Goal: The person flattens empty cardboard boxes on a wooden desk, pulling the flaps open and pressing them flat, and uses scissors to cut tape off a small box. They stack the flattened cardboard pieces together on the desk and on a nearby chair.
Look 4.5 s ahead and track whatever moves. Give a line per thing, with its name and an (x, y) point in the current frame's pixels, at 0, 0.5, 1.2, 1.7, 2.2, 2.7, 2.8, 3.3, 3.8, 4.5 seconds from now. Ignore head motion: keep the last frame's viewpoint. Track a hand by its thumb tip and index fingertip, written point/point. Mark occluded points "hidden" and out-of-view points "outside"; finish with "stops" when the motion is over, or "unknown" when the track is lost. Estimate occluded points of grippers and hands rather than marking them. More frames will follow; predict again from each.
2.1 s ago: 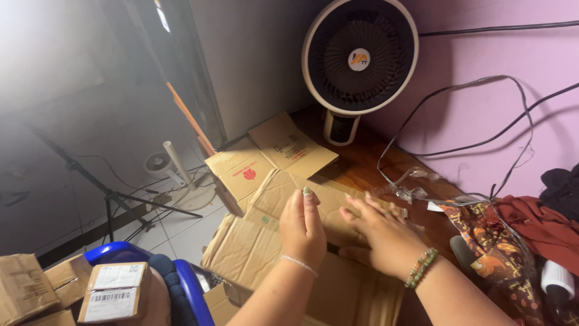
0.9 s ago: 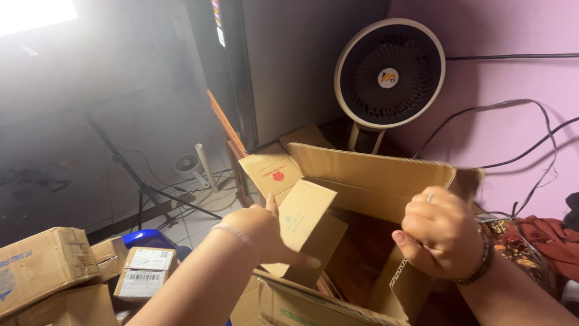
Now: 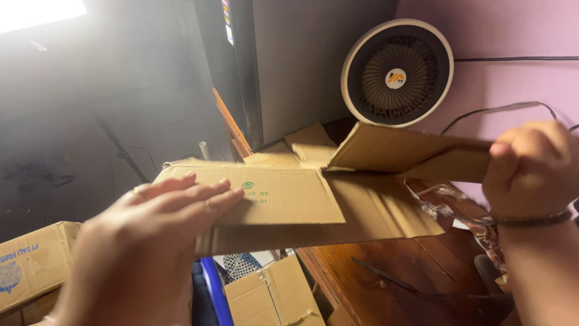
large cardboard box with green print: (317, 190) (294, 206) (313, 217) (312, 217) (310, 220) (308, 232) (307, 235) (282, 230) (276, 231) (306, 224)
flattened cardboard box with red logo: (294, 152) (294, 152) (294, 152) (294, 152) (281, 126) (268, 100) (280, 93) (326, 206) (324, 211) (330, 212)
left hand: (196, 217)/(231, 199) (210, 233)/(194, 214) (227, 233)/(232, 225) (252, 198)/(235, 182) (272, 206)/(257, 171) (249, 217)/(227, 174) (249, 217)/(223, 178) (241, 194)/(214, 188) (216, 212)/(214, 207) (286, 194)/(259, 179)
right hand: (484, 149)/(488, 160) (366, 245)/(368, 228) (388, 241)/(410, 227) (330, 160)/(342, 153) (325, 176)/(351, 165) (324, 137)/(337, 118) (342, 123)/(362, 102) (367, 225)/(400, 206) (363, 215)/(405, 210) (361, 213)/(385, 211)

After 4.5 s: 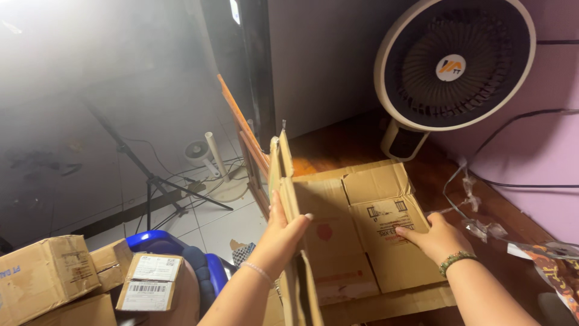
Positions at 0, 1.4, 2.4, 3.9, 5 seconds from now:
large cardboard box with green print: (330, 245) (340, 243) (322, 246) outside outside
flattened cardboard box with red logo: (362, 234) (387, 248) (368, 253) (144, 298) (57, 269)
left hand: (310, 215)/(274, 190) (352, 246)/(325, 213) (288, 243)/(281, 237) outside outside
right hand: (397, 230)/(424, 227) (408, 222)/(412, 219) (479, 220)/(495, 214) (214, 211)/(206, 232) (67, 282)/(72, 276)

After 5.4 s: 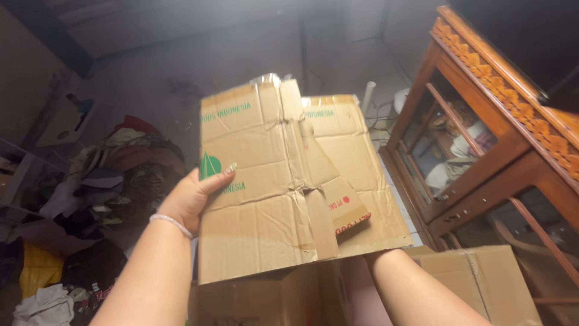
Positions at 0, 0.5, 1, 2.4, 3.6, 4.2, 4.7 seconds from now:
large cardboard box with green print: (285, 181) (522, 249) (442, 243) (387, 213) (384, 182) (246, 213) (269, 238)
flattened cardboard box with red logo: (337, 190) outside (494, 251) (473, 213) (438, 175) (302, 195) (319, 222)
cardboard box with blue print: hidden outside outside (472, 322) stops
cardboard box with orange-red logo: (253, 303) (253, 303) (253, 303) hidden (557, 312) (556, 289) (528, 316)
left hand: (231, 172)/(232, 166) (451, 223)/(434, 205) (407, 238)/(387, 221) (304, 223)/(294, 210) (325, 217)/(326, 210) (201, 256)/(202, 247) (231, 275)/(230, 267)
right hand: (317, 193)/(310, 184) (535, 235)/(524, 218) outside/(509, 316) (406, 228)/(388, 211) (555, 285)/outside (506, 285)/(544, 239) (366, 283)/(370, 274)

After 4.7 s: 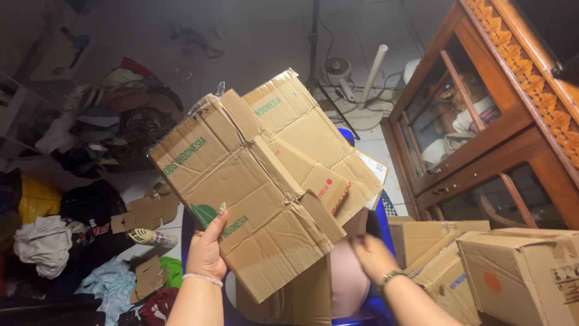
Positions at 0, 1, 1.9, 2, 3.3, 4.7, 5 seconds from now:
large cardboard box with green print: (262, 186) outside (281, 158) (193, 178) (207, 230) (202, 230) (212, 235)
flattened cardboard box with red logo: (312, 178) outside (356, 155) (292, 166) (249, 247) (257, 211) (263, 229)
taped cardboard box with green leaf logo: (289, 294) hidden outside outside stops
small box with round green logo and shipping label: hidden (352, 237) hidden hidden (296, 212) (399, 222) outside
left hand: (223, 215)/(223, 208) (461, 213)/(447, 194) (232, 215)/(230, 206) (191, 235)/(181, 234) (312, 257)/(304, 234) (296, 275)/(290, 226) (410, 249)/(372, 166)
right hand: (350, 237)/(355, 230) outside outside (525, 205)/(534, 194) (312, 216)/(335, 205) (406, 226)/(461, 185) outside/(543, 205)

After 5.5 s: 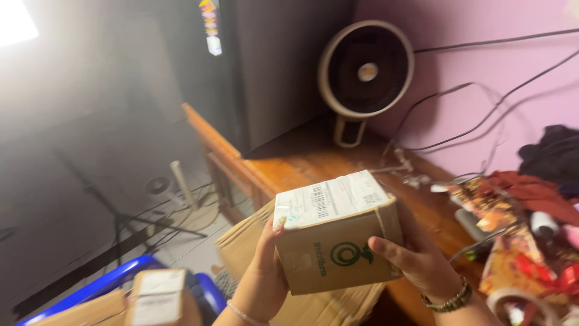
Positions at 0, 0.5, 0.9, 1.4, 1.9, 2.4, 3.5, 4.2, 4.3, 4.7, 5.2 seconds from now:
small box with round green logo and shipping label: (337, 234) (365, 205) (359, 199) (361, 175) (368, 188) (357, 190) (351, 197) (379, 206) (374, 206) (373, 207) (397, 217)
left hand: (277, 229)/(292, 206) (336, 203)/(324, 198) (318, 195)/(330, 197) (361, 207)/(321, 160) (368, 214)/(353, 158) (366, 211)/(327, 165) (344, 189)/(344, 181) (367, 204)/(382, 186) (362, 203)/(374, 185) (358, 207)/(361, 198) (392, 214)/(401, 205)
right hand: (373, 243)/(373, 190) (399, 181)/(407, 174) (401, 164)/(399, 169) (389, 183)/(389, 174) (372, 201)/(364, 185) (371, 198)/(378, 175) (378, 197)/(375, 180) (385, 198)/(392, 172) (370, 213)/(387, 173) (362, 225)/(384, 182) (389, 234)/(419, 193)

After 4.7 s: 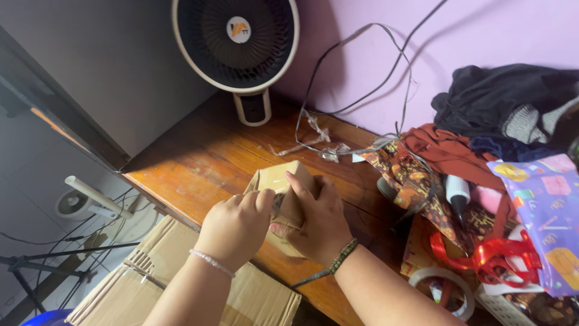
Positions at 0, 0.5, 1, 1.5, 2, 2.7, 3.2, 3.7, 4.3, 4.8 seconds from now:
small box with round green logo and shipping label: (282, 206) (307, 218) (294, 241) (266, 224) (259, 203) (254, 199) (251, 200) (254, 209) (249, 200) (255, 205)
left hand: (264, 211)/(265, 200) (300, 216)/(307, 205) (278, 206)/(280, 194) (262, 190)/(260, 184) (269, 169)/(264, 158) (278, 172)/(269, 161) (264, 164)/(258, 154) (265, 173)/(256, 180) (244, 160)/(239, 166) (248, 185)/(252, 178)
right hand: (273, 231)/(290, 173) (303, 237)/(329, 181) (286, 251)/(319, 190) (268, 245)/(302, 186) (288, 212)/(288, 187) (294, 182)/(292, 175) (287, 182)/(279, 157) (285, 191)/(297, 184) (288, 162)/(286, 168) (233, 148)/(237, 150)

